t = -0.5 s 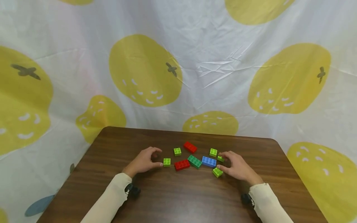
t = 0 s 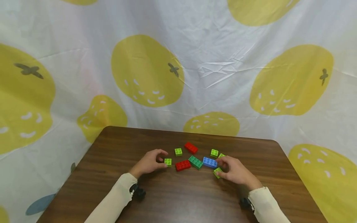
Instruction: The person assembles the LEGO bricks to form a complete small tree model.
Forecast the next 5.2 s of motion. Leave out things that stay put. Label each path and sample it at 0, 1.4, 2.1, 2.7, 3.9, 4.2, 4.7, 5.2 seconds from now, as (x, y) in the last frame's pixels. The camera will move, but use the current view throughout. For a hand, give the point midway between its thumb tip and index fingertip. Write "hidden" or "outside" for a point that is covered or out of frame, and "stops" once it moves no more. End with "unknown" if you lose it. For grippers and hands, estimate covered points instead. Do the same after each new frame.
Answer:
lime green square brick: (168, 162) (170, 163) (182, 177) (188, 183) (190, 186) (190, 186) hidden hidden
lime green square brick: (218, 173) (213, 171) (203, 173) (196, 178) (191, 182) stops
left hand: (170, 158) (175, 161) (186, 174) (191, 179) stops
right hand: (216, 165) (212, 168) (202, 170) (196, 175) (193, 180) stops

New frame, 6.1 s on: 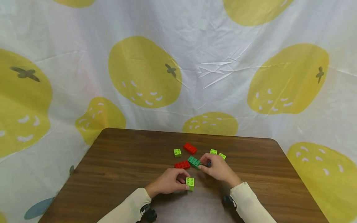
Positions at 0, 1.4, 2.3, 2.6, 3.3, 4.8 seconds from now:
lime green square brick: (222, 156) (221, 157) (208, 158) (200, 164) (191, 179) (190, 180)
right hand: (200, 162) (220, 154) (207, 155) (200, 161) (191, 174) (190, 177)

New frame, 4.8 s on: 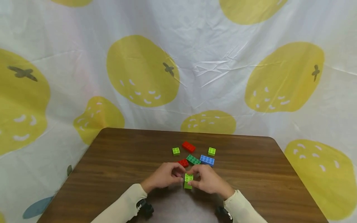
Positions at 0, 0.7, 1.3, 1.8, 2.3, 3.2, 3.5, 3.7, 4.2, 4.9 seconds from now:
red rectangular brick: (182, 163) (181, 163) (181, 163) (180, 163) (181, 166) (181, 173) stops
left hand: (186, 172) (186, 161) (187, 161) (186, 160) (188, 163) (190, 171) stops
right hand: (189, 176) (188, 175) (191, 174) (190, 175) (190, 175) (190, 175) (189, 175) (189, 175) (190, 176) (190, 167)

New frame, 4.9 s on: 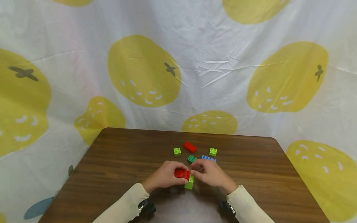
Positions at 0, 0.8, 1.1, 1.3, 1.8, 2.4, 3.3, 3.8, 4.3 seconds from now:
dark green rectangular brick: (192, 159) (192, 159) (193, 160) (194, 160) (196, 159) (198, 173) (197, 176) stops
right hand: (192, 167) (194, 155) (193, 158) (193, 157) (195, 156) (196, 169) (194, 173) stops

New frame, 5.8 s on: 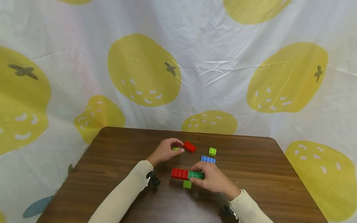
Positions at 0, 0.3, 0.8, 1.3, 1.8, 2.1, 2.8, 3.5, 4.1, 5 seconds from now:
red rectangular brick: (190, 147) (190, 147) (189, 147) (189, 147) (184, 145) (184, 146) (185, 159) (184, 171) stops
left hand: (185, 146) (186, 143) (192, 145) (189, 145) (185, 143) (185, 145) (186, 157) (185, 167) (187, 168) (187, 170)

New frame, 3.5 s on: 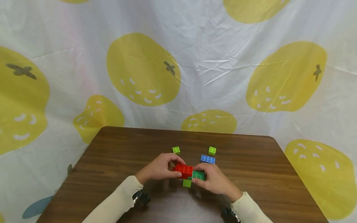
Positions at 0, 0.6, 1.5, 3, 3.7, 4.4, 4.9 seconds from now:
lime green square brick: (212, 151) (212, 151) (212, 151) (212, 151) (212, 151) (210, 151) (207, 156)
right hand: (193, 173) (193, 173) (192, 173) (211, 147) (210, 147) (208, 147) (204, 152)

